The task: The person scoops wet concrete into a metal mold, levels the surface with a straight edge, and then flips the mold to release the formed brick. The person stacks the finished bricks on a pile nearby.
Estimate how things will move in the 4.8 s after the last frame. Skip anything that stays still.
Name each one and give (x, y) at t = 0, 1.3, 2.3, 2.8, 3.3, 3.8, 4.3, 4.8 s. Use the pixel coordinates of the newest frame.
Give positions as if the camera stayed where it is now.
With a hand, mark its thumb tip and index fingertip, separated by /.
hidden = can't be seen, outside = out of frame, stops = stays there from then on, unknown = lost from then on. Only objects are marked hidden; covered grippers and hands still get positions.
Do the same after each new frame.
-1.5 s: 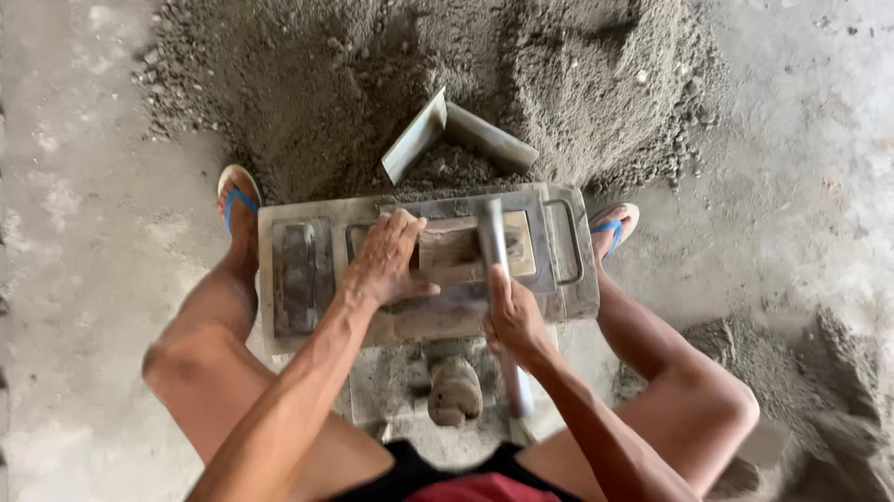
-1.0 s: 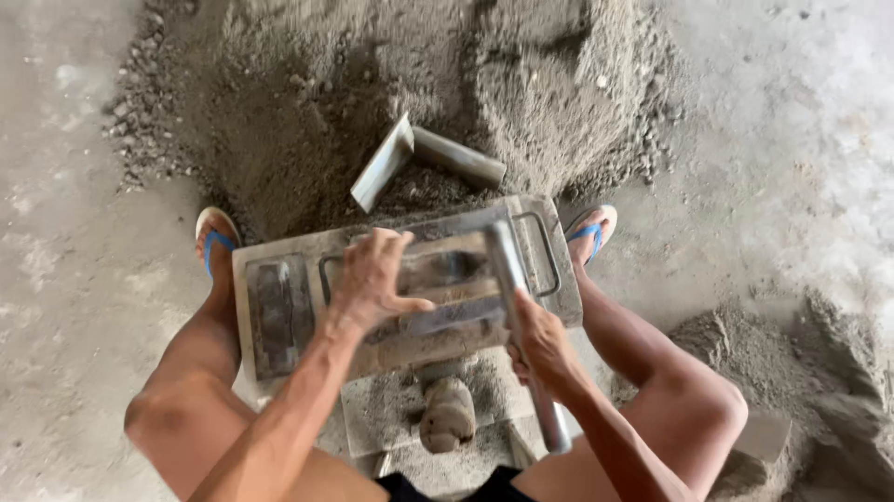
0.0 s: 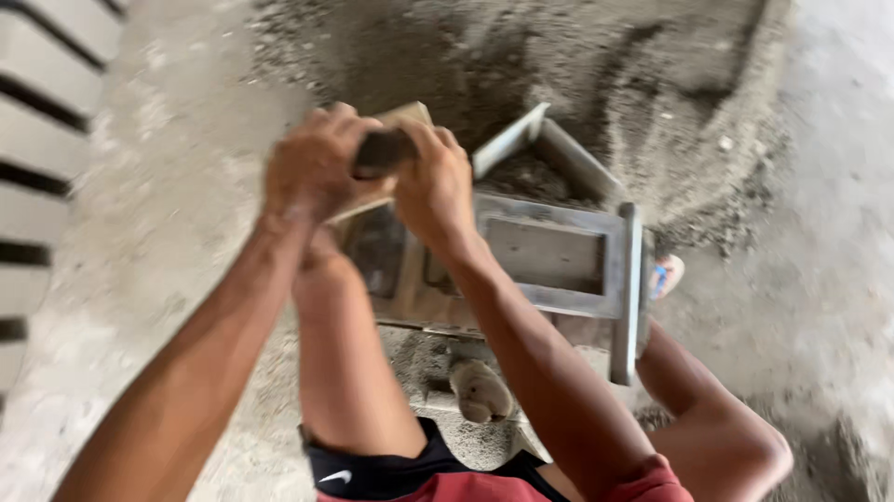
wooden tamper block with handle: (366, 160) hidden hidden hidden hidden hidden (378, 269) (378, 269)
flat metal scraper plate: outside outside outside outside outside (776, 349) (684, 246) (538, 241)
left hand: (390, 196)/(378, 147) (521, 214)/(532, 187) outside outside outside (635, 229)/(641, 207) (519, 218)/(528, 193) (492, 198)/(501, 172)
right hand: (414, 176)/(402, 133) (569, 244)/(575, 209) outside outside outside (745, 370)/(773, 368) (668, 274)/(681, 266) (538, 247)/(577, 224)

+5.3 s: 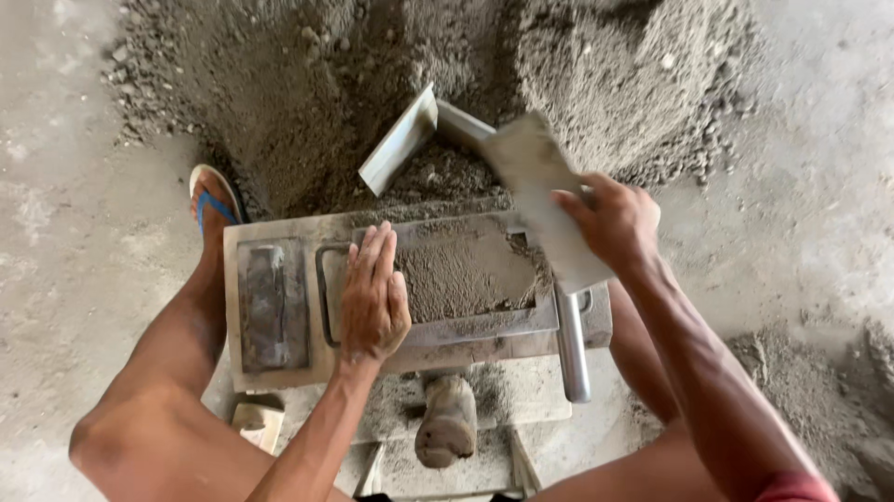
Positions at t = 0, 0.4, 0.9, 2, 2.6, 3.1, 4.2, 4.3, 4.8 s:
flat metal scraper plate: (548, 202) (674, 332) outside outside (485, 267) (420, 324) (476, 283) (477, 288) (457, 231)
left hand: (402, 296)/(401, 256) (511, 310)/(521, 267) outside (831, 352)/(828, 308) (374, 313)/(371, 268) (336, 322)/(334, 275) (374, 313)/(373, 269) stops
right hand: (561, 228)/(586, 230) (647, 330)/(670, 338) outside (890, 498)/(880, 460) (522, 268)/(523, 239) (463, 311)/(484, 295) (501, 287)/(523, 214) (519, 281)/(534, 224) (497, 245)/(501, 237)

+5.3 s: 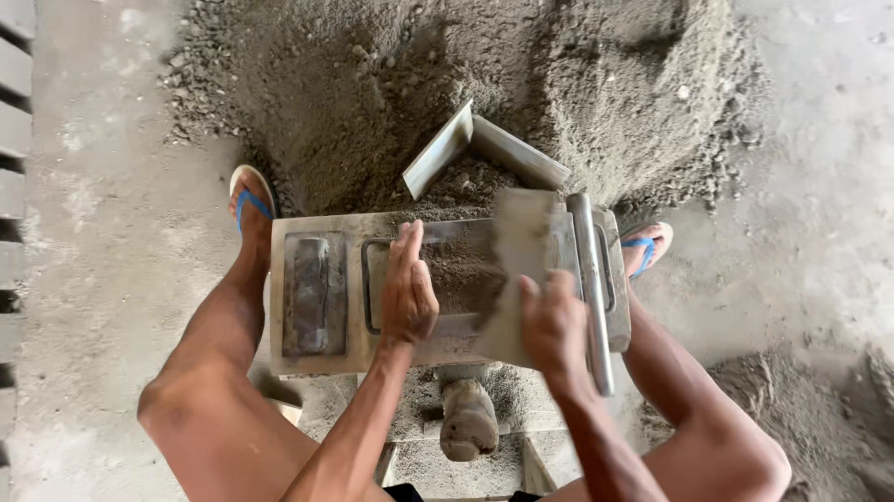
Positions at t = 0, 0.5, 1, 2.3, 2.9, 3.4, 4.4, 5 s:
dark metal press plate: (314, 294) (314, 294) (314, 294) (314, 294) (314, 294) (314, 294) (496, 275) (502, 276)
flat metal scraper plate: (522, 276) (493, 291) (583, 260) (675, 305) outside outside stops
left hand: (416, 272)/(420, 233) (414, 272)/(415, 233) (447, 275)/(447, 234) (622, 293)/(636, 259) outside/(877, 438) (578, 287)/(581, 273) (529, 308)/(505, 266) (544, 303)/(526, 265)
right hand: (517, 290)/(536, 295) (499, 306)/(535, 271) (599, 268)/(614, 262) (695, 332)/(732, 308) outside (591, 309)/(585, 281) (636, 305)/(619, 314) (645, 299)/(634, 295)

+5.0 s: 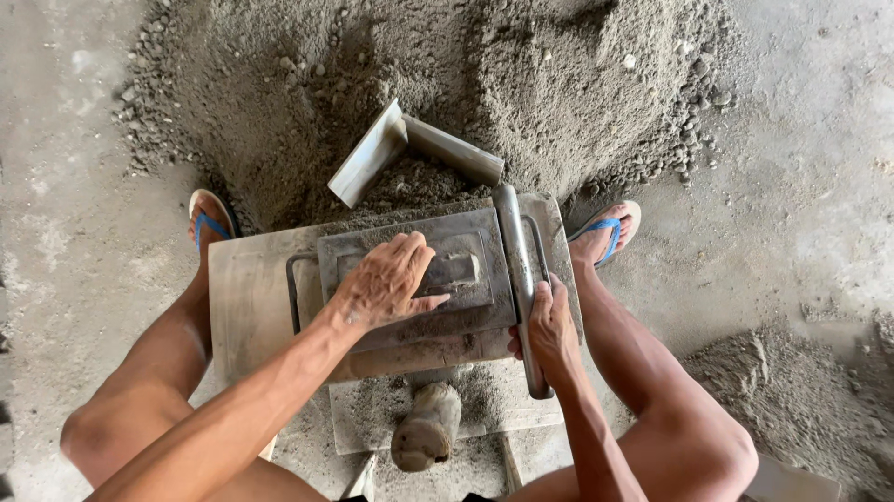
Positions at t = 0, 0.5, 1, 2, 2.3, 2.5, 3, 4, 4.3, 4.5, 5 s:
steel pipe: (522, 290) (506, 300) (396, 321) (435, 346) (452, 340) (443, 337) (430, 348) (571, 283) (551, 281) stops
metal brick mold with handles: (416, 283) (416, 283) (416, 283) (416, 283) (416, 283) (416, 283) (416, 283) (425, 278) (427, 291) (432, 286) (432, 339)
dark metal press plate: (419, 278) (417, 276) (404, 280) (412, 274) (415, 277) (415, 274) (412, 280) (421, 282) (421, 282) (421, 282) (423, 333)
left hand: (443, 304)/(425, 266) (448, 306)/(432, 246) (381, 348)/(354, 266) (382, 343)/(356, 267) (387, 341)/(359, 265) (388, 342)/(359, 266) (380, 345)/(353, 268) (296, 250)/(302, 256) (298, 257)/(305, 263) (304, 258)/(304, 266) (298, 297)/(310, 315)
right hand: (546, 290)/(547, 285) (493, 273)/(505, 266) (377, 287)/(392, 318) (391, 320)/(413, 348) (419, 305)/(429, 340) (418, 307)/(425, 339) (398, 313)/(405, 350) (578, 282)/(561, 297) (566, 299)/(571, 312) (568, 306)/(573, 293) (519, 253)/(515, 256)

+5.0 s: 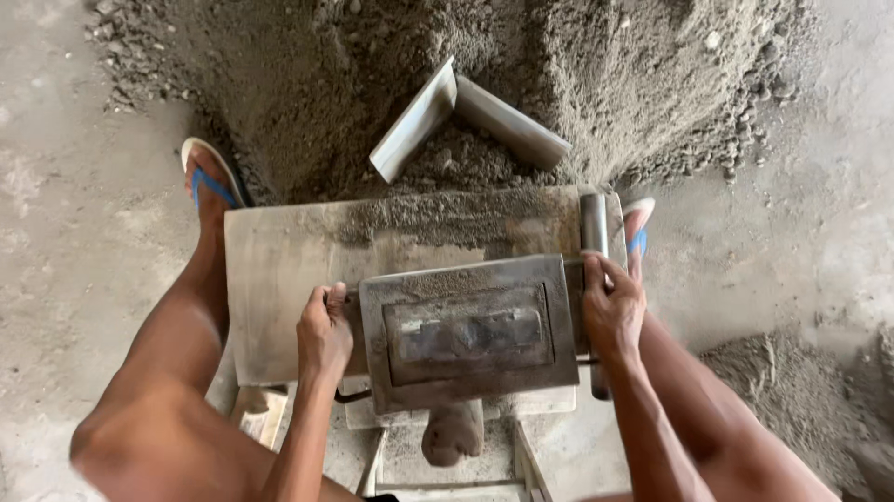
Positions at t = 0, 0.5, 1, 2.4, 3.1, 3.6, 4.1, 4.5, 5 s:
metal brick mold with handles: (468, 335) (457, 344) (474, 429) (446, 439) (446, 439) (446, 439) (446, 439) hidden hidden
dark metal press plate: (468, 335) (455, 344) (475, 456) (467, 418) (285, 287) (284, 314) (284, 314) hidden hidden
gray concrete brick: hidden hidden hidden (459, 467) (459, 467) (478, 468) (441, 421) hidden hidden
left hand: (334, 289)/(343, 306) (389, 229)/(374, 243) (365, 406)/(366, 431) outside/(463, 444) (304, 328)/(249, 320) (374, 435)/(406, 435) (207, 400)/(310, 367) unknown
right hand: (589, 261)/(581, 262) (596, 391)/(589, 378) (597, 405)/(575, 410) outside/(546, 476) (340, 331)/(320, 282) (534, 437)/(523, 447) (522, 369)/(486, 378) unknown

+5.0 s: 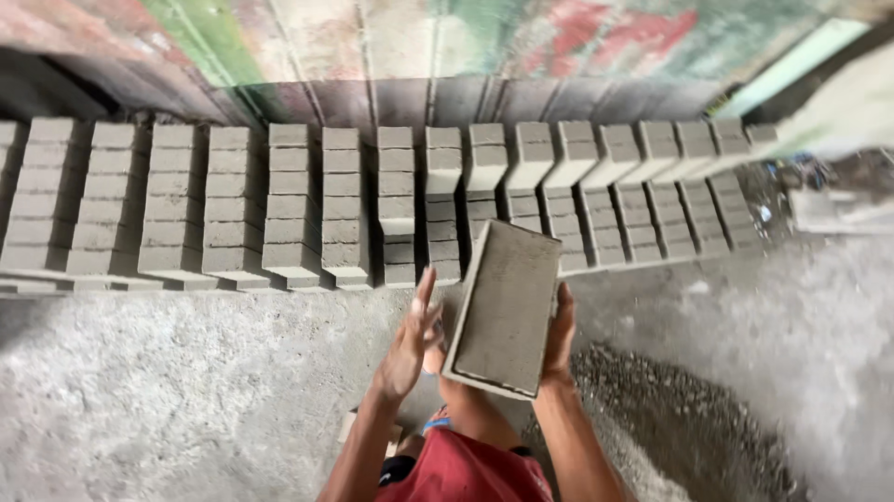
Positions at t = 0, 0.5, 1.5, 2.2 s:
gray concrete brick: (504, 310) (401, 185) (417, 250) (417, 251)
left hand: (414, 309)/(434, 275) (339, 162)/(353, 140) (375, 218)/(381, 225) (371, 225)/(377, 239)
right hand: (563, 288)/(509, 277) (419, 162)/(418, 132) (444, 264)/(437, 262) (436, 252)/(430, 254)

